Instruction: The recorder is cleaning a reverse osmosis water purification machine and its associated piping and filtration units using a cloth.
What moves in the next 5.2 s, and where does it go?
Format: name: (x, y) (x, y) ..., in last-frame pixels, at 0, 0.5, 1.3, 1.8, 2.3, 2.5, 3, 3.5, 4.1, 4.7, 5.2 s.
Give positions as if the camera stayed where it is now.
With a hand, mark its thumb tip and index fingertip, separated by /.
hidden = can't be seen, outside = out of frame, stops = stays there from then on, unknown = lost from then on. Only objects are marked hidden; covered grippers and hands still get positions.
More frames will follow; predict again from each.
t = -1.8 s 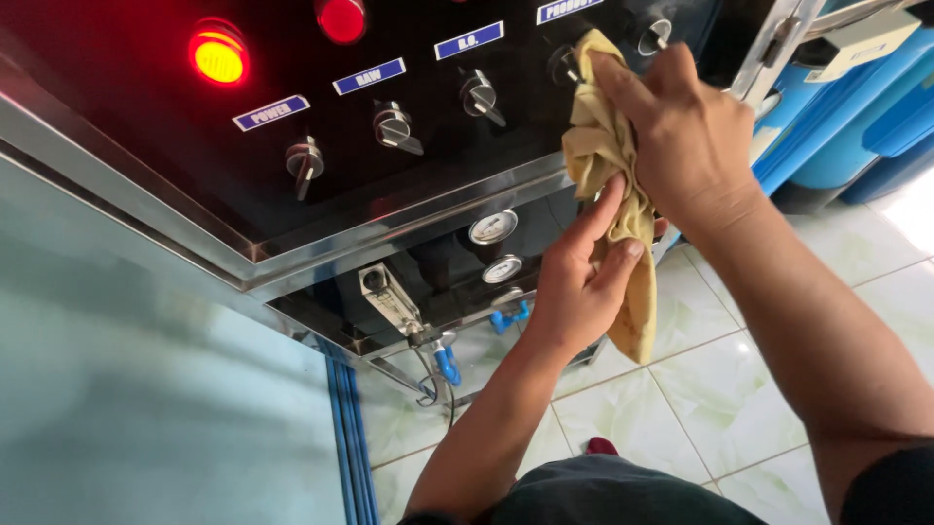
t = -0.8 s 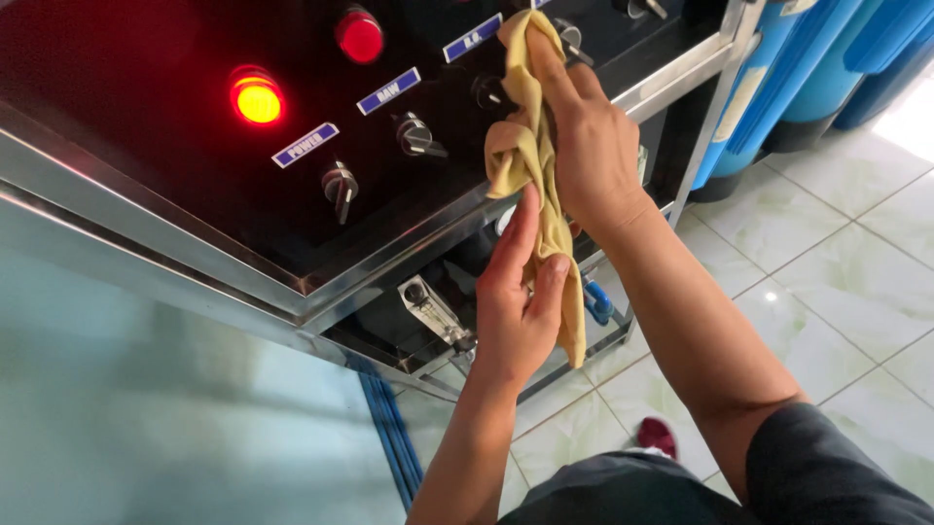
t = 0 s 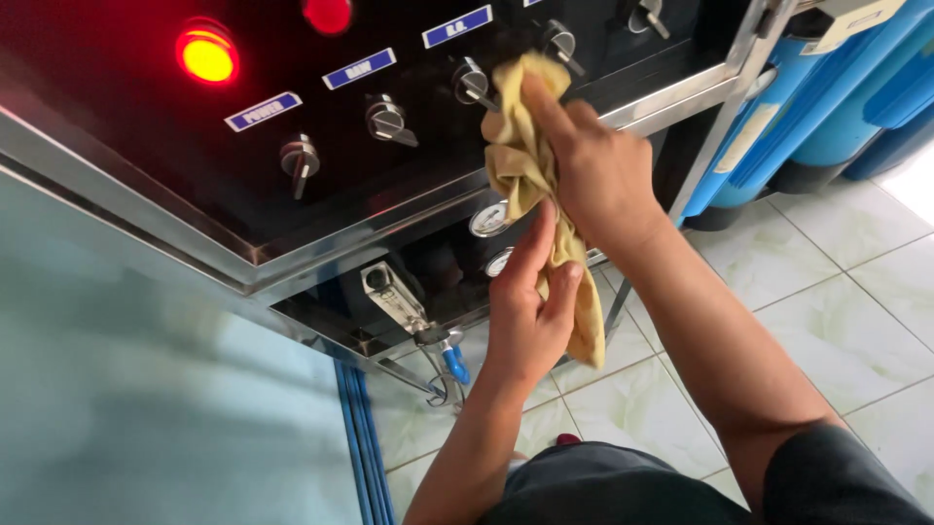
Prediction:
yellow cleaning cloth: (540, 187) (675, 177) (710, 141) (776, 80) (750, 53) (753, 68) (771, 64) (762, 48) (769, 52) (784, 41) (666, 51)
left hand: (578, 262)/(553, 201) (689, 265)/(684, 201) (712, 246)/(730, 186) (798, 185)/(819, 107) (768, 165)/(771, 97) (767, 193)/(781, 128) (794, 193)/(819, 123) (795, 156)/(792, 86) (793, 163)/(795, 85) (808, 166)/(819, 76) (732, 175)/(713, 94)
right hand: (546, 141)/(531, 73) (687, 138)/(693, 108) (734, 107)/(737, 52) (803, 29)/outside (770, 10)/outside (772, 43)/(778, 5) (796, 19)/(793, 3) outside outside outside outside

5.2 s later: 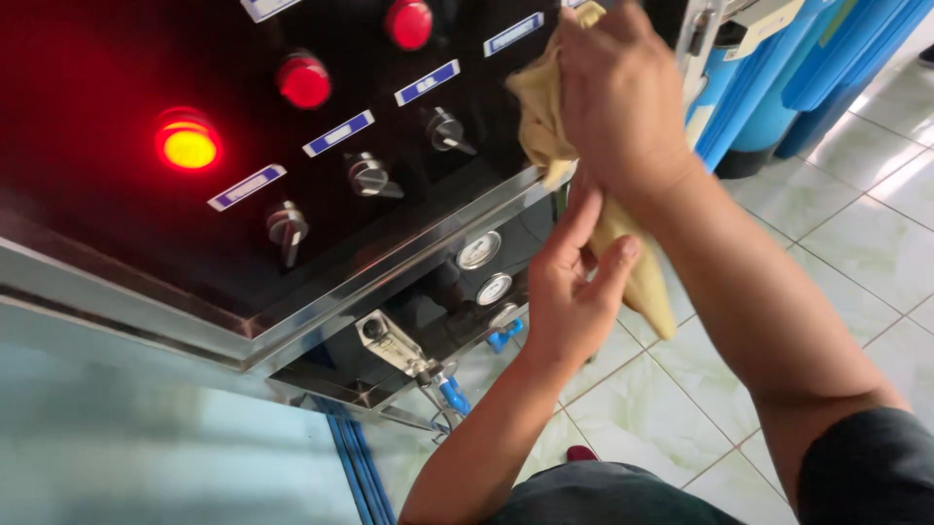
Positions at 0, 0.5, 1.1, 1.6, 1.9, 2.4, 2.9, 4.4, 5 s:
yellow cleaning cloth: (558, 131) (535, 151) (481, 187) (532, 276) (437, 233) (387, 255) (298, 271) (518, 192) (916, 112)
left hand: (631, 241)/(604, 169) (621, 278)/(610, 219) (559, 281)/(527, 211) (576, 335)/(577, 308) (500, 315)/(482, 268) (451, 329)/(431, 288) (397, 343)/(331, 287) (562, 262)/(540, 206) (831, 222)/(872, 166)
right hand: (577, 60)/(561, 28) (569, 100)/(539, 73) (461, 124)/(451, 116) (534, 220)/(537, 213) (459, 187)/(446, 177) (415, 223)/(402, 215) (306, 230)/(271, 220) (529, 188)/(505, 144) outside

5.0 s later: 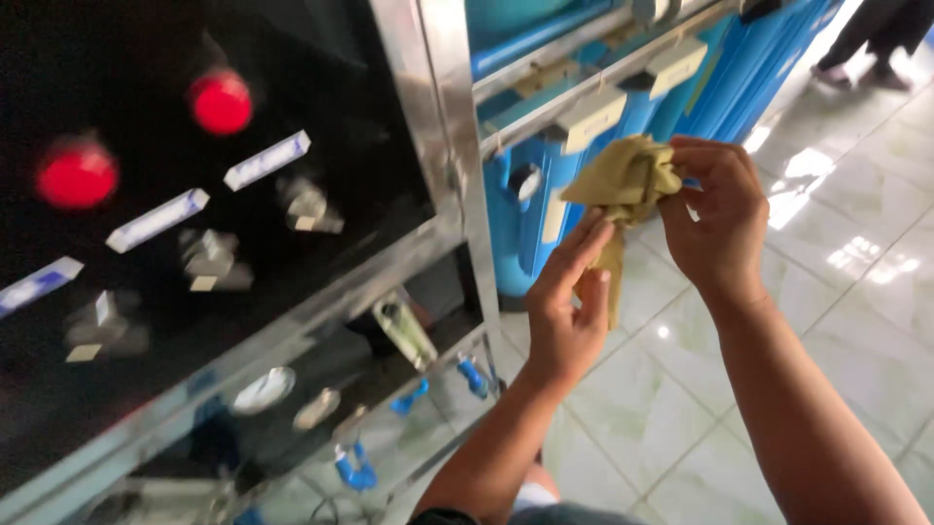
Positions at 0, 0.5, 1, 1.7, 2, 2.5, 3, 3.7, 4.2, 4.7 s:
yellow cleaning cloth: (625, 182) (609, 154) (265, 293) (340, 301) (211, 407) (300, 276) (409, 223) (259, 242) (260, 261) (273, 302)
left hand: (601, 269)/(607, 226) (527, 237)/(530, 208) (315, 345)/(288, 319) (325, 341)/(328, 294) (227, 438)/(182, 399) (351, 365)/(341, 317) (431, 300)/(435, 249) (306, 317)/(277, 257) (303, 280)/(290, 261) (290, 344)/(265, 301)
right hand: (660, 186)/(670, 159) (683, 117)/(679, 108) (304, 335)/(267, 305) (344, 293)/(311, 282) (200, 405)/(131, 371) (354, 319)/(299, 283) (465, 237)/(421, 209) (303, 263)/(259, 240) (311, 273)/(283, 254) (277, 286)/(253, 267)

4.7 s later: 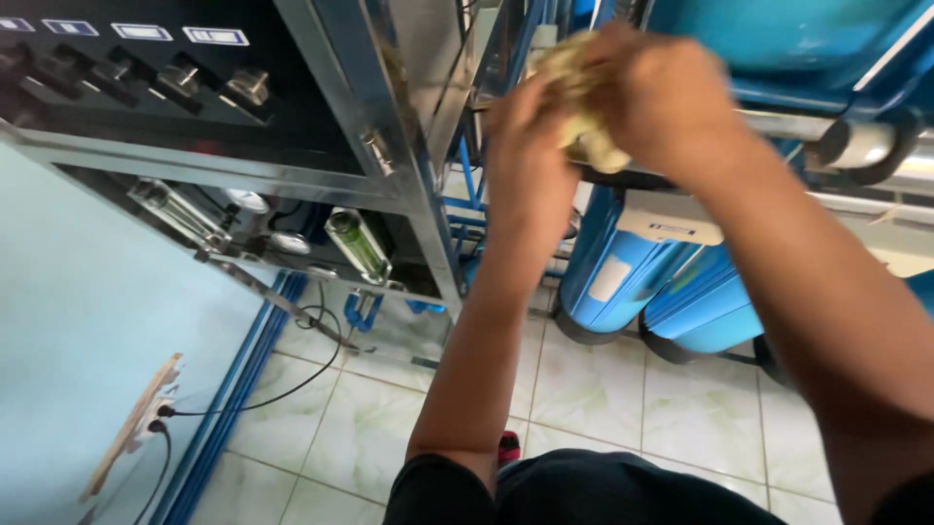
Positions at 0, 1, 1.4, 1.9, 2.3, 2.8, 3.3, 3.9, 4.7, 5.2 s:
yellow cleaning cloth: (581, 102) outside outside outside outside outside outside outside outside outside
left hand: (558, 149)/(576, 97) (857, 158)/outside outside outside outside (883, 131)/outside outside outside outside (933, 318)/outside
right hand: (597, 90)/(596, 58) outside outside outside outside (920, 114)/outside outside outside outside outside

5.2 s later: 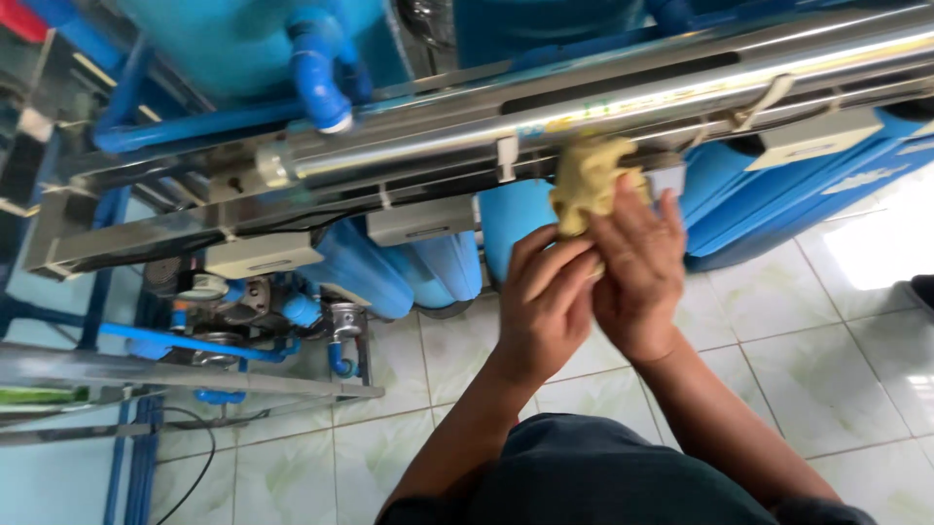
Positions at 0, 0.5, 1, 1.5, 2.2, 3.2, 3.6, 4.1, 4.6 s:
yellow cleaning cloth: (588, 182) (348, 245) (508, 246) (459, 288) (428, 307) (465, 282) (431, 285) (443, 275) (429, 278)
left hand: (589, 272)/(595, 252) (385, 306)/(377, 283) (542, 300)/(543, 288) (432, 289)/(435, 281) (435, 299)/(418, 259) (447, 276)/(461, 253) (451, 284)/(438, 261) (473, 290)/(451, 269) (449, 323)/(445, 302)
right hand: (596, 243)/(592, 211) (384, 299)/(356, 254) (556, 306)/(537, 265) (459, 260)/(447, 223) (455, 240)/(452, 211) (483, 219)/(475, 187) (431, 238)/(409, 194) (437, 263)/(413, 233) (429, 260)/(406, 249)

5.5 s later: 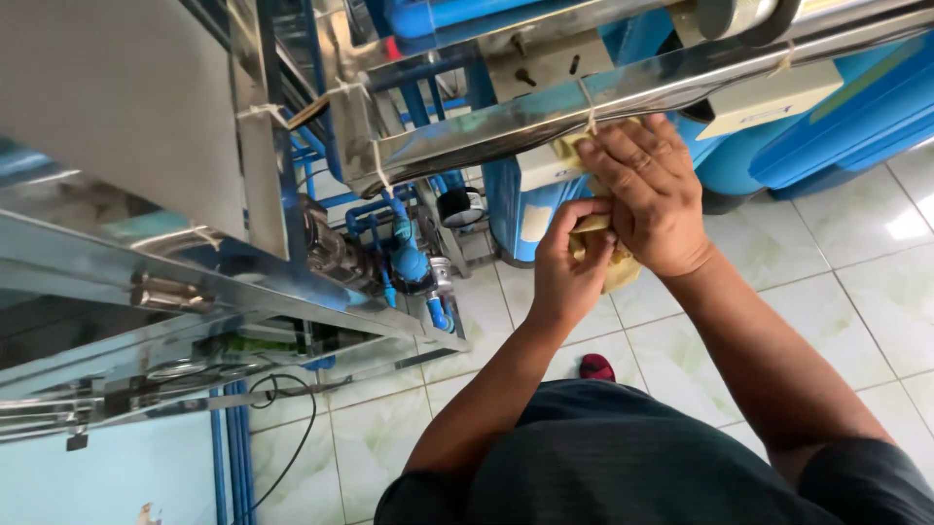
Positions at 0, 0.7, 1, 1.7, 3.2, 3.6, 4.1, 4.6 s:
yellow cleaning cloth: (595, 219) (591, 201) (589, 203) (640, 187) (635, 185) (707, 151) (707, 140) (720, 149)
left hand: (611, 233)/(605, 210) (601, 241)/(596, 226) (549, 252)/(563, 236) (599, 221)/(610, 199) (614, 237)/(613, 210) (707, 203)/(703, 161) (706, 184)/(709, 140) (715, 197)/(730, 154)
right hand: (600, 177)/(586, 147) (612, 214)/(600, 203) (595, 220)/(590, 186) (621, 219)/(626, 184) (612, 232)/(621, 165) (697, 160)/(722, 98) (699, 139)/(715, 88) (730, 150)/(738, 126)

